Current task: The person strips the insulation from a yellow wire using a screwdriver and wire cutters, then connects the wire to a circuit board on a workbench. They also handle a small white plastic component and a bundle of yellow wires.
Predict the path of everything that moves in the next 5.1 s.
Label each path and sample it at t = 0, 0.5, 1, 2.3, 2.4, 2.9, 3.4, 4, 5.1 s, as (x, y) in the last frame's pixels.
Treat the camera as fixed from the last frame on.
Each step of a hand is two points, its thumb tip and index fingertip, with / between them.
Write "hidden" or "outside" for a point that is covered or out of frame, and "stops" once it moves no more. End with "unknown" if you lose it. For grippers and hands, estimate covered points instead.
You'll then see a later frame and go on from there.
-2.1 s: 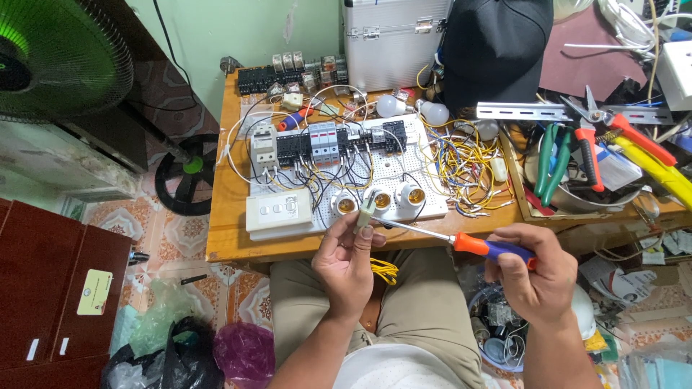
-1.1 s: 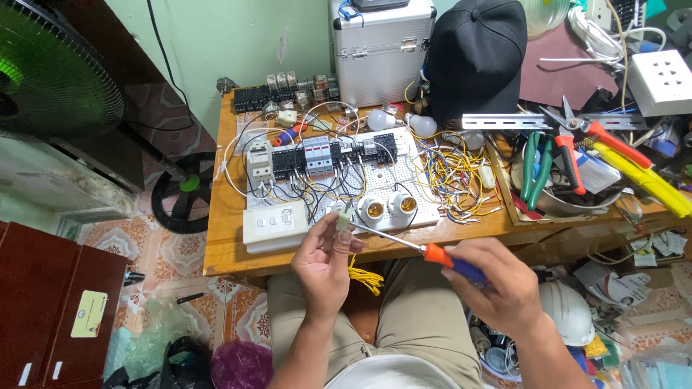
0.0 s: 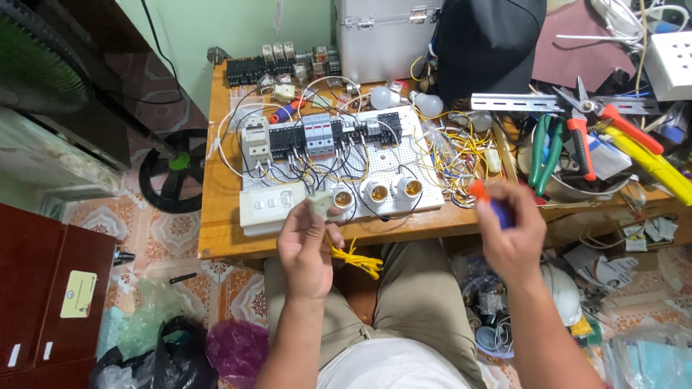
orange and blue long-shaft screwdriver: (478, 191) (455, 154) stops
small off-white electrical plug: (319, 204) (310, 205) (293, 196) hidden hidden hidden hidden hidden hidden
long yellow twin wire: (359, 260) (370, 274) (369, 259) (356, 262) (355, 261) (364, 270) (356, 316) (365, 350) (374, 320)
left hand: (316, 214)/(316, 197) (302, 213)/(316, 203) (284, 204)/(299, 189) (349, 251)/(346, 246) (351, 253)/(347, 247) (368, 277)/(366, 268) (354, 313)/(357, 306) (362, 353)/(363, 346) (365, 306)/(375, 310)
right hand: (480, 200)/(488, 191) (452, 173)/(458, 151) (388, 259)/(385, 229) (376, 268)/(371, 249) (375, 275)/(365, 255) (385, 261)/(379, 241) (371, 314)/(368, 314) (384, 329)/(384, 334) (385, 309)/(362, 299)

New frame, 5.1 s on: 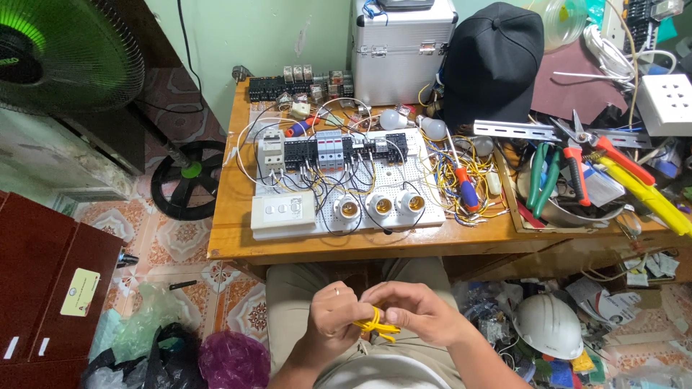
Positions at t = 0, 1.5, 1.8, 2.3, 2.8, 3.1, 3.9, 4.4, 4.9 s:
long yellow twin wire: (375, 325) (403, 312) (396, 322) (393, 289) (360, 271) (390, 304) (392, 333) (391, 300) (386, 284)
left hand: (368, 310)/(377, 315) (394, 306)/(403, 302) (393, 315)/(401, 302) (388, 291)/(383, 256) (353, 285)/(349, 277) (392, 324)/(412, 325) (388, 314)/(398, 313) (381, 314)/(389, 292) (372, 289)/(379, 273)
right hand: (386, 314)/(365, 305) (404, 294)/(379, 293) (395, 302)/(383, 304) (431, 283)/(428, 278) (408, 302)/(404, 290) (417, 285)/(401, 284) (395, 325)/(385, 320) (424, 277)/(420, 277) (462, 274)/(463, 279)

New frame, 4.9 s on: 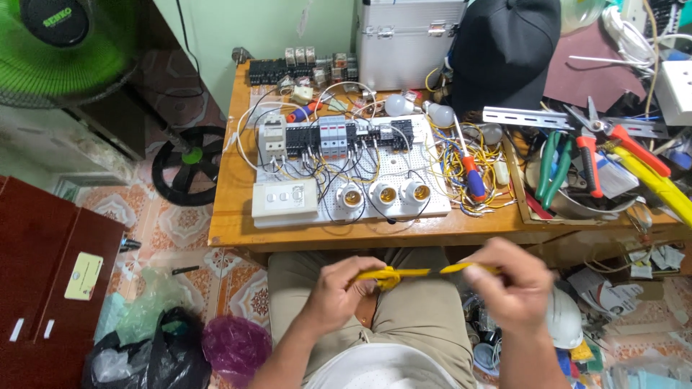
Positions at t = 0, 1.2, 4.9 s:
long yellow twin wire: (389, 276) (311, 307) (476, 92)
left hand: (376, 280)/(382, 264) (308, 283)/(315, 277) (397, 80)/(392, 60)
right hand: (468, 268)/(469, 273) (495, 236)/(486, 223) (616, 61)/(653, 63)

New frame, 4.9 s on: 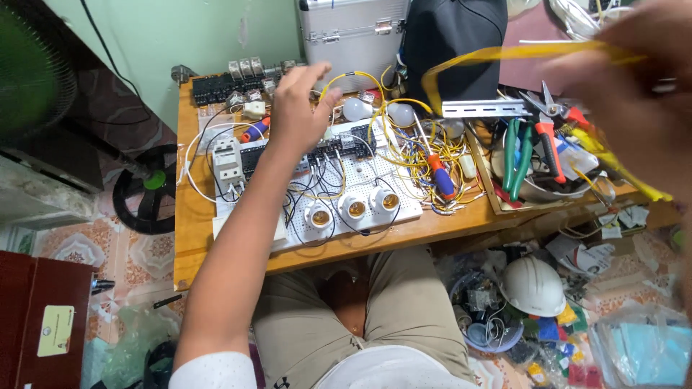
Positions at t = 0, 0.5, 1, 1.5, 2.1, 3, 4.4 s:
long yellow twin wire: (416, 97) (343, 153) (364, 262) (351, 240) (359, 241) (369, 219) (368, 206)
left hand: (338, 89)/(329, 68) (311, 168)/(322, 161) (340, 270)/(329, 222) (387, 242)/(389, 234) (386, 254)/(385, 256) (339, 148)/(342, 137) (342, 151)/(348, 143)
right hand: (544, 59)/(580, 59) (377, 152)/(404, 150) (453, 236)/(446, 223) (391, 249)/(391, 243) (408, 255)/(407, 261) (421, 138)/(420, 130) (431, 95)/(426, 91)

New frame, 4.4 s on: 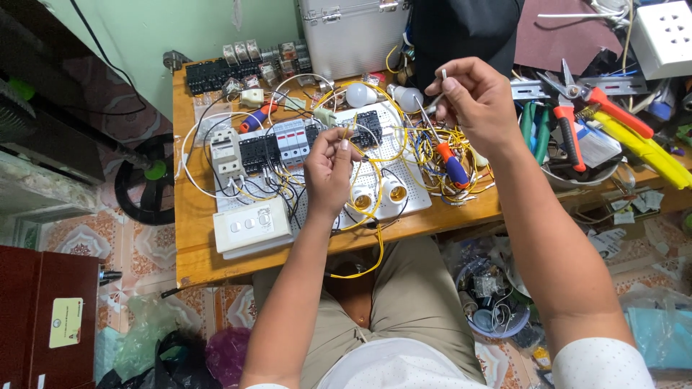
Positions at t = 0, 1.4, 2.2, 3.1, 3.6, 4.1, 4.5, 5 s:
red-handled wire snips: (581, 104) (581, 104) (581, 104) (581, 104) (581, 104) (581, 104) (589, 102) (619, 109)
left hand: (346, 142)/(353, 134) (368, 151)/(373, 148) (368, 154)/(375, 152) (382, 163)/(381, 156) (368, 154)/(372, 150) (370, 152)/(376, 155) (366, 150)/(373, 147) (366, 152)/(371, 149)
right hand: (443, 80)/(438, 76) (425, 130)/(416, 131) (392, 143)/(391, 141) (388, 156)/(384, 157) (437, 118)/(430, 111) (573, 108)/(605, 87) (565, 125)/(610, 78) (586, 147)/(638, 76)

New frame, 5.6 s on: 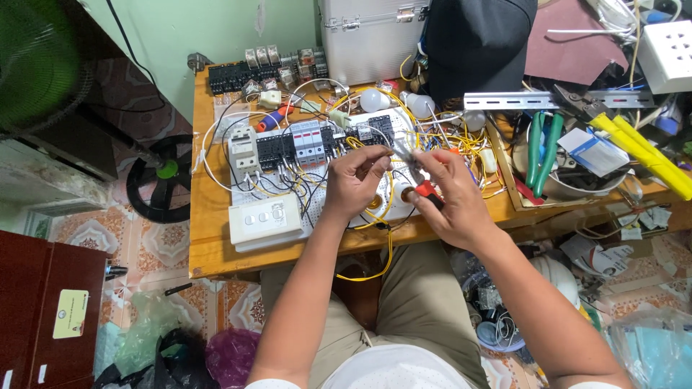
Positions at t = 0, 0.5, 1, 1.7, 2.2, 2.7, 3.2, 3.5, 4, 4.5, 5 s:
long yellow twin wire: (389, 194) (389, 196) (389, 196) (392, 196) (393, 195) (391, 191) (379, 182) (373, 195) (374, 226) (370, 248) (372, 250)
red-handled wire snips: (422, 183) (411, 181) (411, 181) (425, 172) (461, 170) (593, 117) hidden hidden hidden hidden hidden
left hand: (389, 155)/(394, 154) (392, 158)/(397, 161) (388, 157)/(391, 157) (391, 155)/(398, 158) (385, 152)/(397, 149) (382, 154)/(388, 145) (377, 148)/(383, 126) (376, 147)/(382, 127) (380, 153)/(389, 156) (391, 180)/(394, 191) (398, 184)/(397, 182)
right hand: (412, 196)/(413, 151) (398, 193)/(398, 153) (399, 192)/(397, 153) (412, 191)/(403, 146) (453, 178)/(445, 150) (572, 133)/(601, 84) unknown

